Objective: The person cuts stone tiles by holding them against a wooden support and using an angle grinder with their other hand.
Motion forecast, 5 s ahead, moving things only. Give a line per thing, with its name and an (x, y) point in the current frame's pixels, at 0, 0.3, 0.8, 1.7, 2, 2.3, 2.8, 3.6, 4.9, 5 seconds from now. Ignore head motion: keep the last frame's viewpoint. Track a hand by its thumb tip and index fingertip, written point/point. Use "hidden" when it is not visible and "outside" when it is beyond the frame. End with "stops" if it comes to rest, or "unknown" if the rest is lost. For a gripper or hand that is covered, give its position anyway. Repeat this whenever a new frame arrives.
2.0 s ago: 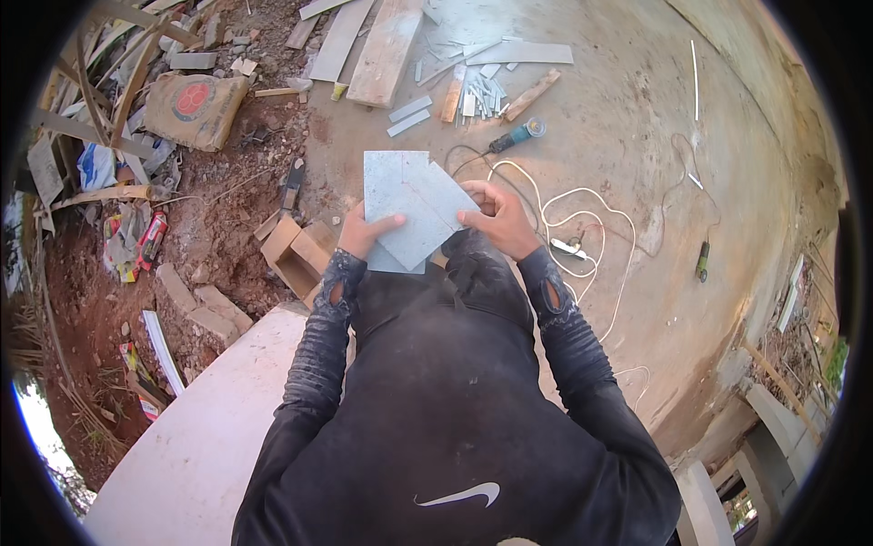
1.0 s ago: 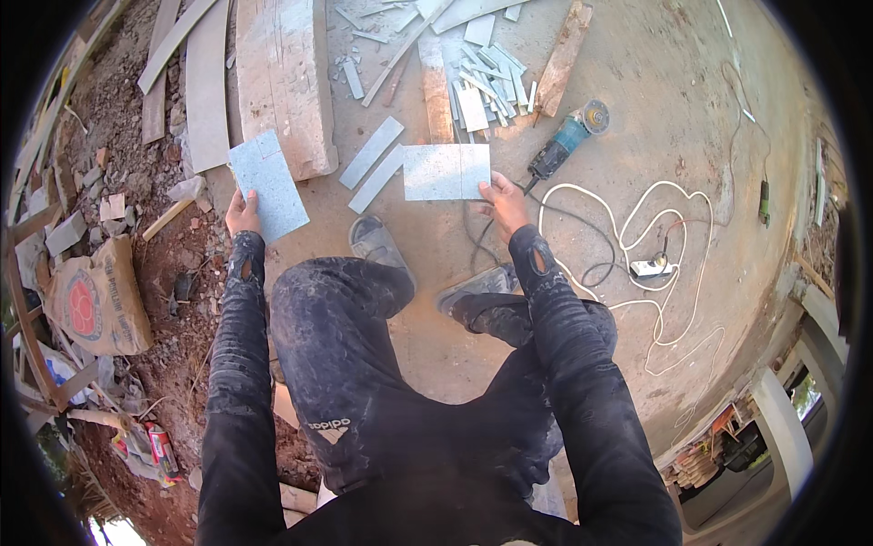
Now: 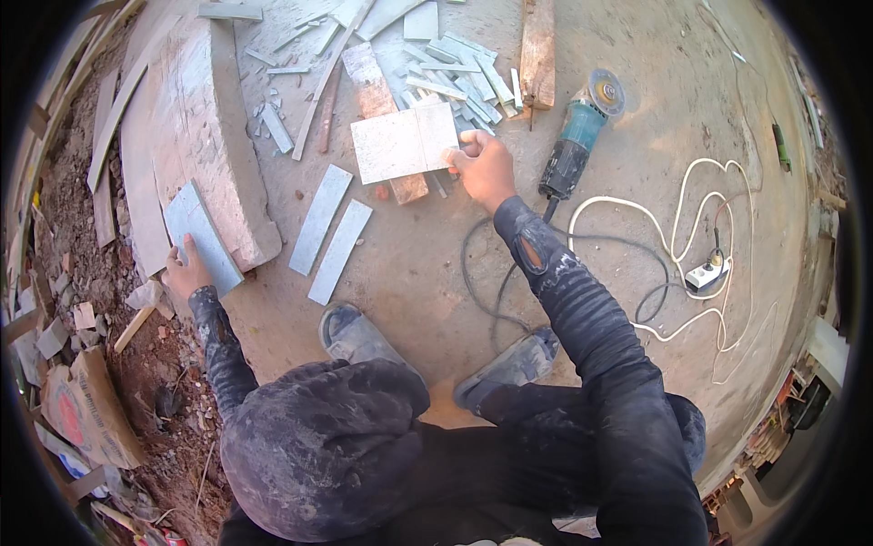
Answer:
pale stone tile with marked line: (405, 142) (409, 136) (317, 126) (317, 147) (327, 148) (317, 166) (395, 127) (398, 124) (395, 128) (396, 132)
small rectangular tile offcut: (447, 131) (447, 131) (447, 131) hidden hidden hidden (464, 102) (453, 115) (454, 126) (454, 126)
left hand: (186, 237)/(170, 252) (329, 183)/(319, 177) (286, 165)/(293, 160) (280, 184)/(287, 180) (286, 185)/(296, 179) (280, 204)/(287, 198) (360, 142)/(360, 143) (366, 139)/(347, 133) (333, 136)/(329, 139) (357, 144)/(350, 145)
right hand: (450, 150)/(459, 142) (470, 135)/(465, 130) (455, 133)/(475, 102) (423, 133)/(442, 78) (417, 130)/(434, 80) (446, 101)/(467, 58) (486, 130)/(496, 119) (466, 124)/(464, 125) (554, 149)/(583, 153) (561, 145)/(574, 149)

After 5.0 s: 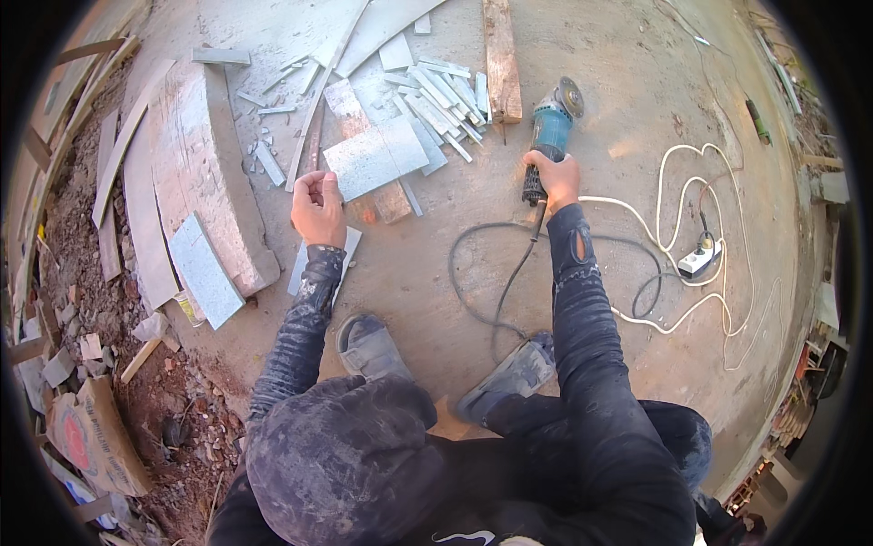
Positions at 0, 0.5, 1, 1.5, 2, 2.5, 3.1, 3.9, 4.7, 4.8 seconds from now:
pale stone tile with marked line: (375, 157) (375, 157) (375, 157) (375, 157) (381, 152) (367, 153) (363, 144) stops
teal angle grinder: (551, 134) (532, 131) (510, 133) (510, 153) (485, 159) (424, 161) (359, 153) stops
left hand: (339, 173)/(334, 175) (522, 215)/(509, 190) (469, 218)/(481, 231) (465, 231)/(467, 246) (345, 159)/(348, 159) (348, 157)/(350, 156) (336, 163)/(337, 158) stops
right hand: (530, 155)/(545, 158) (515, 173)/(512, 161) (475, 173)/(489, 157) (475, 186)/(491, 172) (458, 201)/(473, 182) (414, 212)/(430, 185) (357, 203)/(384, 178) stops

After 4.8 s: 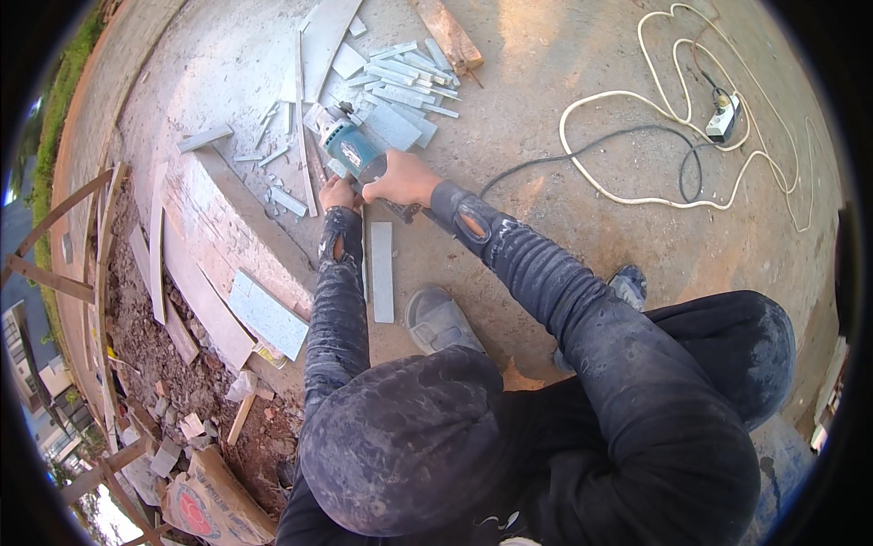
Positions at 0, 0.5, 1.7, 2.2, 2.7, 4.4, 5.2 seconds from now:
teal angle grinder: (355, 150) (355, 153) (361, 158) (366, 163) (376, 169) (401, 191) (407, 195)
right hand: (370, 197)/(390, 167) (371, 198)/(390, 167) (383, 206)/(400, 174) (388, 208)/(404, 182) (399, 217)/(411, 188) (424, 240)/(430, 210) (430, 243)/(438, 213)

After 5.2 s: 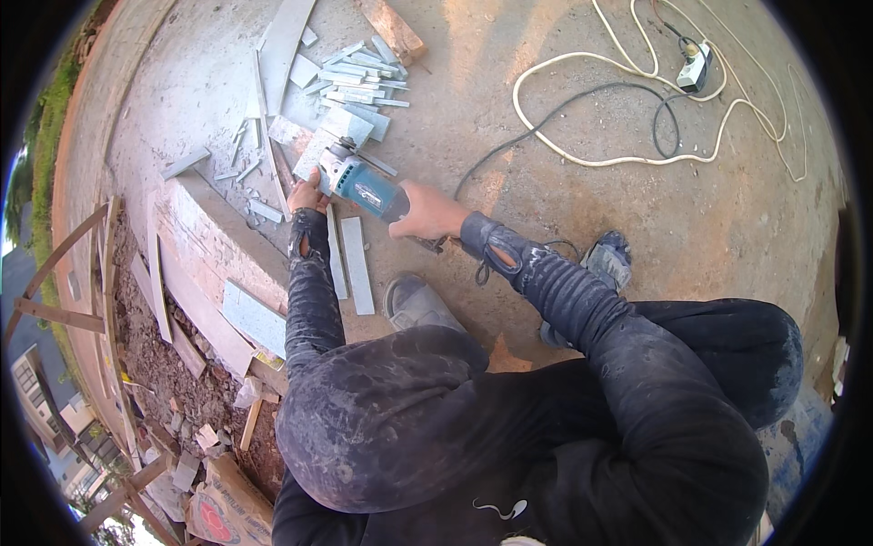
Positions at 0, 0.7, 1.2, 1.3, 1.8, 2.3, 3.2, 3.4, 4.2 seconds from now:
teal angle grinder: (368, 188) (361, 184) (349, 176) (347, 175) (340, 169) (330, 163) (321, 154) stops
right hand: (395, 232)/(403, 202) (387, 227)/(394, 196) (377, 220)/(387, 188) (374, 220)/(385, 186) (365, 210)/(374, 181) (356, 204)/(369, 176) (346, 194)/(360, 181) (347, 195)/(361, 183) (351, 199)/(364, 184)

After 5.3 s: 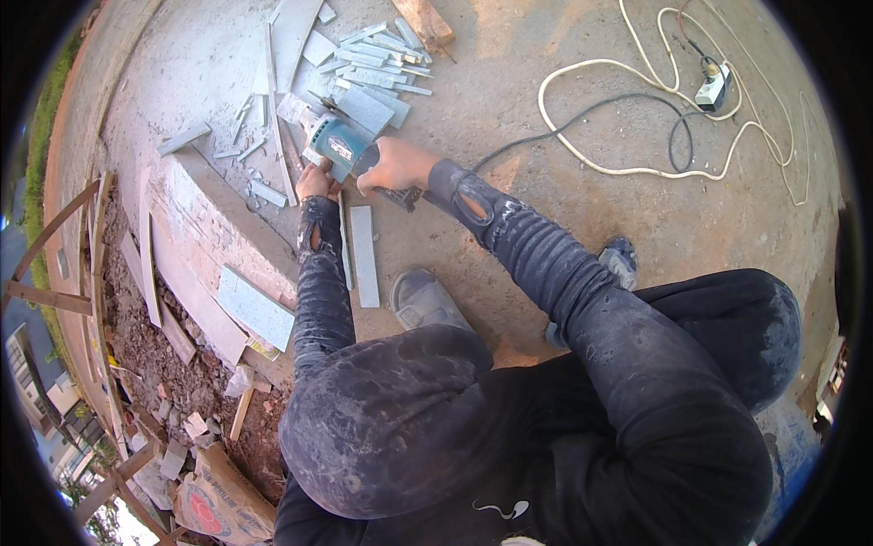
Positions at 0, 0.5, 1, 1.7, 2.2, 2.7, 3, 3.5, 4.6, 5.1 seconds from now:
teal angle grinder: (340, 145) (342, 144) (346, 149) (350, 150) (351, 152) (355, 154) (356, 155) (360, 158) (366, 160) (367, 160)
right hand: (369, 190)/(381, 172) (369, 190)/(384, 178) (372, 193)/(384, 172) (377, 194)/(388, 174) (377, 196)/(388, 176) (381, 199)/(391, 178) (384, 201)/(393, 180) (386, 202)/(397, 182) (394, 207)/(404, 183) (396, 208)/(406, 181)

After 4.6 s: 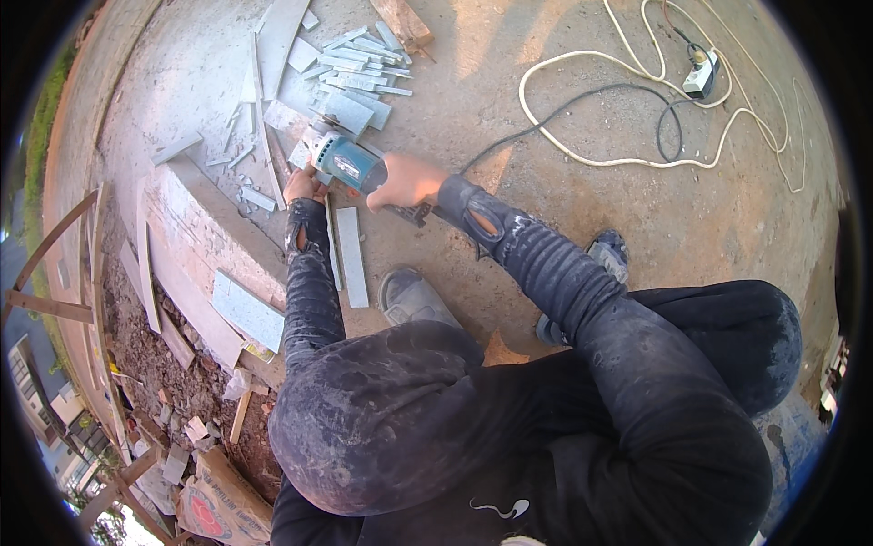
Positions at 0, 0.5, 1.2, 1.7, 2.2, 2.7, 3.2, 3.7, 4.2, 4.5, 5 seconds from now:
pale stone tile with marked line: (329, 136) (327, 136) (326, 137) (324, 137) (321, 140) (310, 148) (315, 158) (325, 152) (292, 164) (209, 231) (206, 242)
teal angle grinder: (349, 162) (350, 163) (357, 166) (361, 170) (358, 169) (347, 161) (333, 152) (357, 95) (406, 60) (385, 70) (391, 77)
left hand: (309, 165)/(302, 165) (308, 159)/(302, 164) (309, 156)/(305, 161) (310, 157)/(303, 162) (309, 157)/(302, 162) (308, 162)/(299, 166) (311, 163)/(302, 165) (311, 163)/(312, 158) (279, 180)/(280, 173) (198, 243)/(200, 241) (200, 253)/(201, 261)
right hand: (377, 207)/(388, 183) (379, 208)/(390, 182) (385, 211)/(394, 182) (387, 213)/(395, 180) (386, 214)/(393, 183) (375, 208)/(384, 181) (361, 194)/(371, 174) (377, 140)/(385, 125) (416, 103)/(421, 90) (404, 116)/(411, 103) (400, 120)/(408, 107)

